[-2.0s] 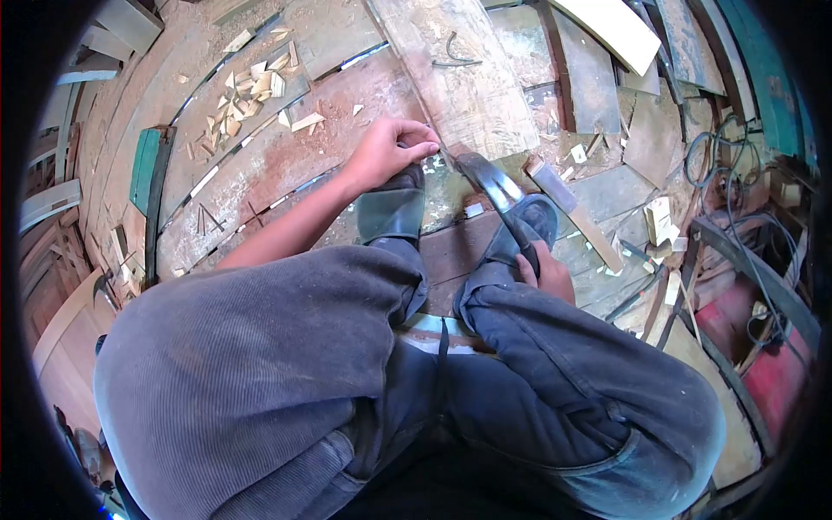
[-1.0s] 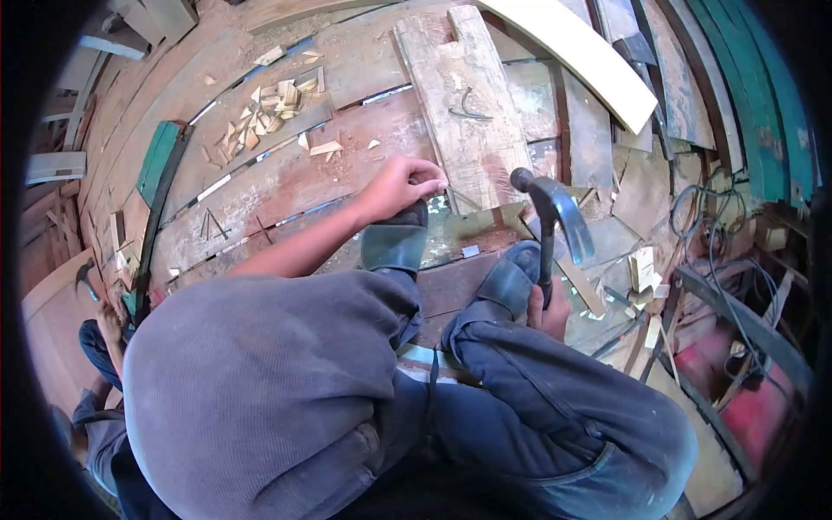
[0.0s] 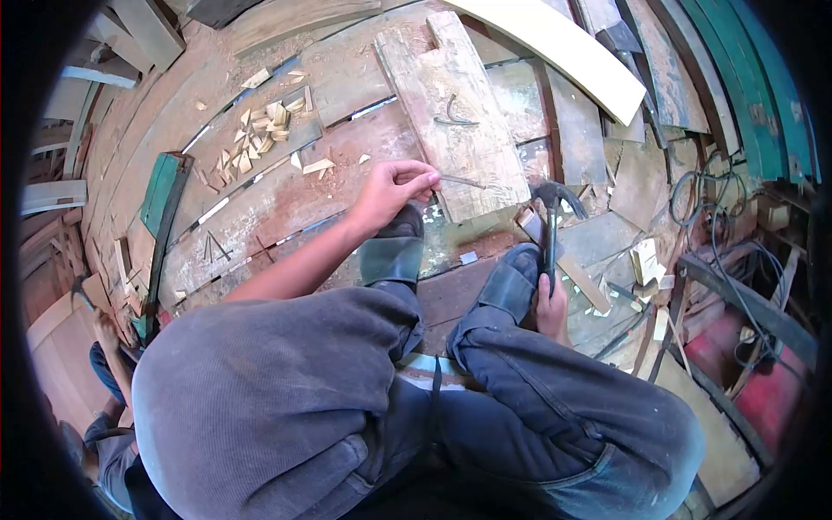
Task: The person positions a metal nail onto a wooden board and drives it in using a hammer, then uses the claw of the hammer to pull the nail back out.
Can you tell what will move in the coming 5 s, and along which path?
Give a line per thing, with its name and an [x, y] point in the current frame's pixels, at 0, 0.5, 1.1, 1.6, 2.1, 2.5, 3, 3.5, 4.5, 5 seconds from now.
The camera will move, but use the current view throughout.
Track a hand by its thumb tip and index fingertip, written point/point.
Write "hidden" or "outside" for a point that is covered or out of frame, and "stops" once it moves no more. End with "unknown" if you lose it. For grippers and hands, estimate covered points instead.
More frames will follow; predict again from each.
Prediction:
long metal nail: [462, 181] [266, 210] [225, 239] stops
dark metal nail: [264, 248] [264, 248] [264, 248] [264, 249] [236, 241] stops
slightly bent metal nail: [456, 122] [456, 122] [456, 122] [456, 122] [456, 122] [456, 122] [456, 122] [459, 176] [463, 206] [464, 207]
left hand: [434, 176]/[439, 176] [258, 236]/[258, 229] [228, 256]/[224, 254] [275, 258]/[268, 257] [237, 251]/[232, 247] [229, 263]/[223, 258] [417, 128]/[438, 101] [437, 170]/[437, 161] [448, 214]/[438, 208] [448, 222]/[446, 207]
right hand: [543, 276]/[538, 283] [546, 276]/[539, 284] [551, 274]/[553, 270] [551, 274]/[555, 267] [551, 275]/[556, 267] [550, 275]/[546, 274] [549, 274]/[542, 286] stops

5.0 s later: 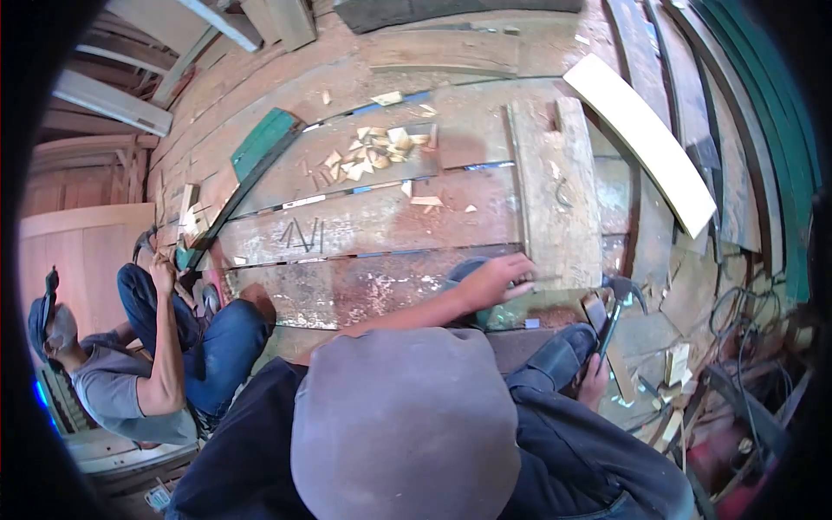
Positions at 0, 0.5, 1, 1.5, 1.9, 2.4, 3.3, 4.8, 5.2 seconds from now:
claw hammer: [612, 318] [613, 317] [614, 318] [613, 315] [611, 320] [592, 331] [589, 332] [603, 305] [600, 304]
slightly bent metal nail: [546, 278] [545, 274] [543, 270] [542, 266] [545, 276] [547, 276] [547, 273] [549, 277] [554, 248]
left hand: [532, 288]/[534, 275] [301, 194]/[309, 195] [445, 212]/[446, 205] [529, 273]/[532, 264] [528, 281]/[533, 275] [526, 281]/[536, 274] [527, 283]/[528, 274] [531, 287]/[532, 275] [529, 267]/[534, 257]
right hand: [597, 354]/[588, 364] [597, 355]/[587, 367] [596, 354]/[587, 364] [595, 354]/[586, 362] [588, 366]/[583, 367] [569, 373]/[575, 369] [563, 374]/[566, 371] [579, 350]/[576, 348] [576, 347]/[575, 345]

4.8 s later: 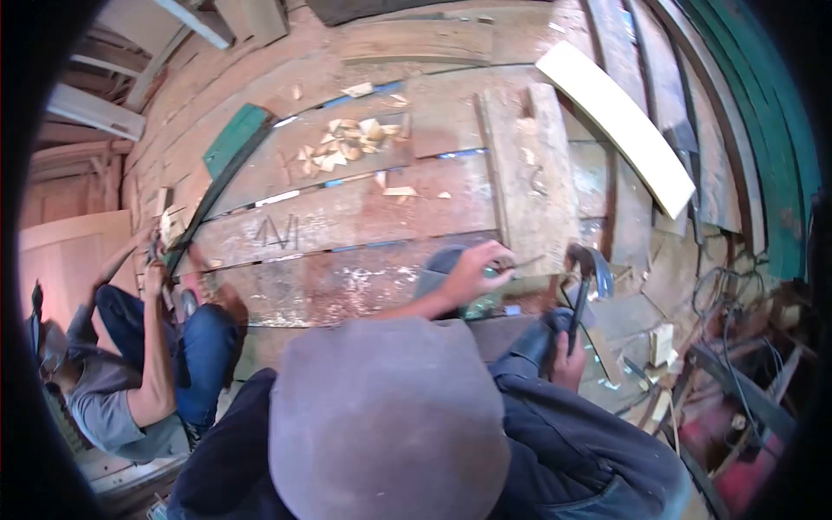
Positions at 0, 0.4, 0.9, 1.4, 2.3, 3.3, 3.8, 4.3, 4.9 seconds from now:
claw hammer: [584, 289] [581, 287] [582, 287] [583, 286] [583, 288] [546, 311] [569, 300] [561, 299] [553, 299]
slightly bent metal nail: [528, 263] [534, 233] [521, 218] [522, 253] [531, 263] [520, 269] [529, 264] [527, 264] [521, 266]
left hand: [509, 273]/[511, 261] [507, 253]/[512, 242] [494, 213]/[493, 201] [510, 250]/[509, 242] [508, 272]/[519, 265] [508, 272]/[508, 254] [510, 272]/[511, 259] [509, 272]/[512, 263] [509, 271]/[508, 252]
right hand: [562, 335]/[559, 333] [559, 332]/[558, 330] [561, 331]/[556, 332] [560, 331]/[558, 331] [560, 330]/[558, 333] [543, 357]/[552, 356] [552, 350]/[555, 354] [549, 347]/[553, 352] [546, 346]/[551, 348]

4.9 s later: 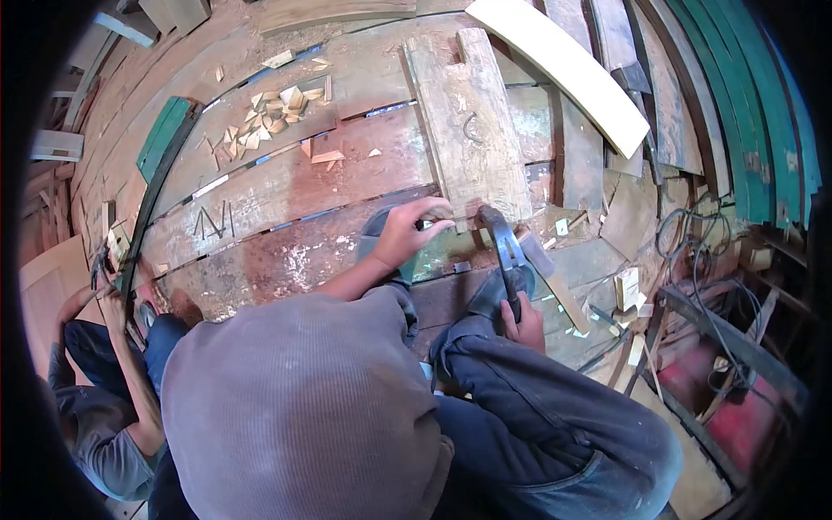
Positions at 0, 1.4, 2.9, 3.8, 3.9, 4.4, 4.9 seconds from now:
claw hammer: [503, 251] [505, 271] [533, 254] stops
left hand: [450, 225]/[447, 205] [451, 225]/[449, 209] [443, 208]/[445, 201] [410, 199]/[425, 193] [418, 204]/[433, 200] [426, 210]/[436, 203] [464, 217]/[467, 206]

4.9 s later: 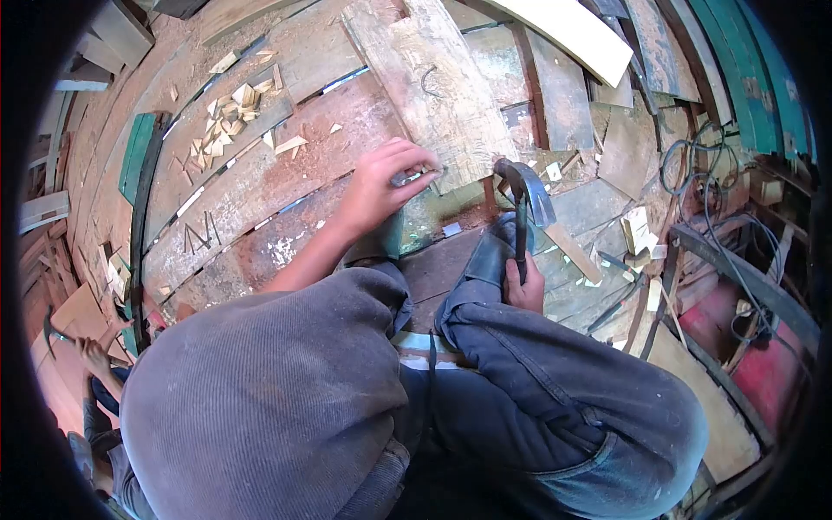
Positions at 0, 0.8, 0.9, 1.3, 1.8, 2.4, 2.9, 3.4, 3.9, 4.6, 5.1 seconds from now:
claw hammer: [523, 205] [527, 208] [514, 208] [495, 206] [496, 203] [562, 207] [548, 219] stops
slightly bent metal nail: [439, 170] [444, 166] [445, 165] [451, 171] [449, 173] [470, 228] [467, 205] [463, 181] [440, 171] [452, 154] [494, 156]
left hand: [432, 178]/[432, 165] [432, 180]/[429, 168] [433, 183]/[431, 171] [437, 183]/[439, 171] [436, 179]/[438, 170] [447, 234]/[455, 223] [451, 220]/[467, 205] [450, 195]/[454, 182] [444, 168]/[438, 169] [438, 171]/[437, 157] [475, 165]/[473, 157]
right hand: [508, 259]/[507, 262] [504, 267]/[510, 257] [500, 263]/[505, 254] [498, 260]/[505, 255] [499, 259]/[506, 254] [538, 259]/[528, 267] [529, 264]/[519, 279] stops

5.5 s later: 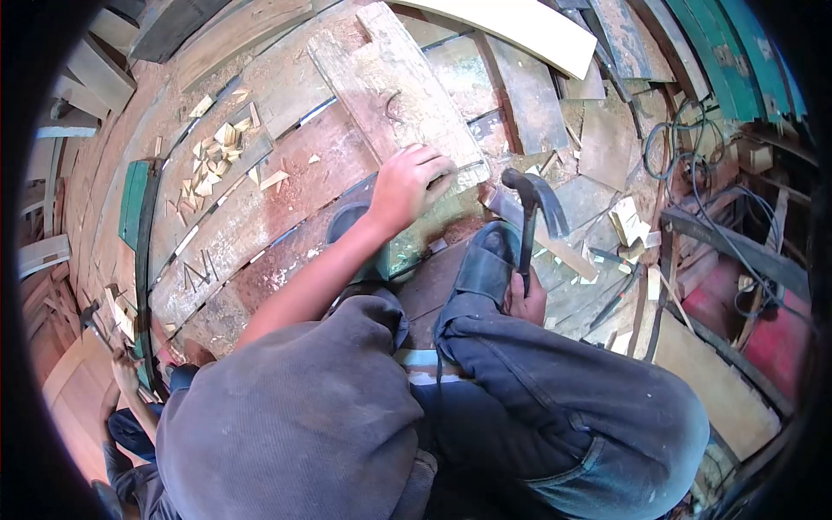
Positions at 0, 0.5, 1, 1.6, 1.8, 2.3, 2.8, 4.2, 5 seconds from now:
claw hammer: [530, 218] [521, 214] [500, 210] [521, 194] [559, 182] [531, 210] [525, 216] stops
slightly bent metal nail: [468, 166] [467, 168] [458, 173] [462, 172] [463, 170] [467, 171] [469, 174] [443, 173] [431, 180]
left hand: [449, 177]/[449, 170] [446, 182]/[448, 167] [447, 178]/[444, 152] [445, 181]/[443, 159] [448, 181]/[448, 164] [452, 183]/[450, 174] [453, 183]/[452, 175] [421, 185]/[418, 174] [413, 174]/[415, 162]
right hand: [514, 273]/[509, 281] [506, 272]/[509, 264] [505, 263]/[508, 262] [514, 260]/[514, 264] [540, 246]/[531, 257] [521, 265]/[514, 279] stops

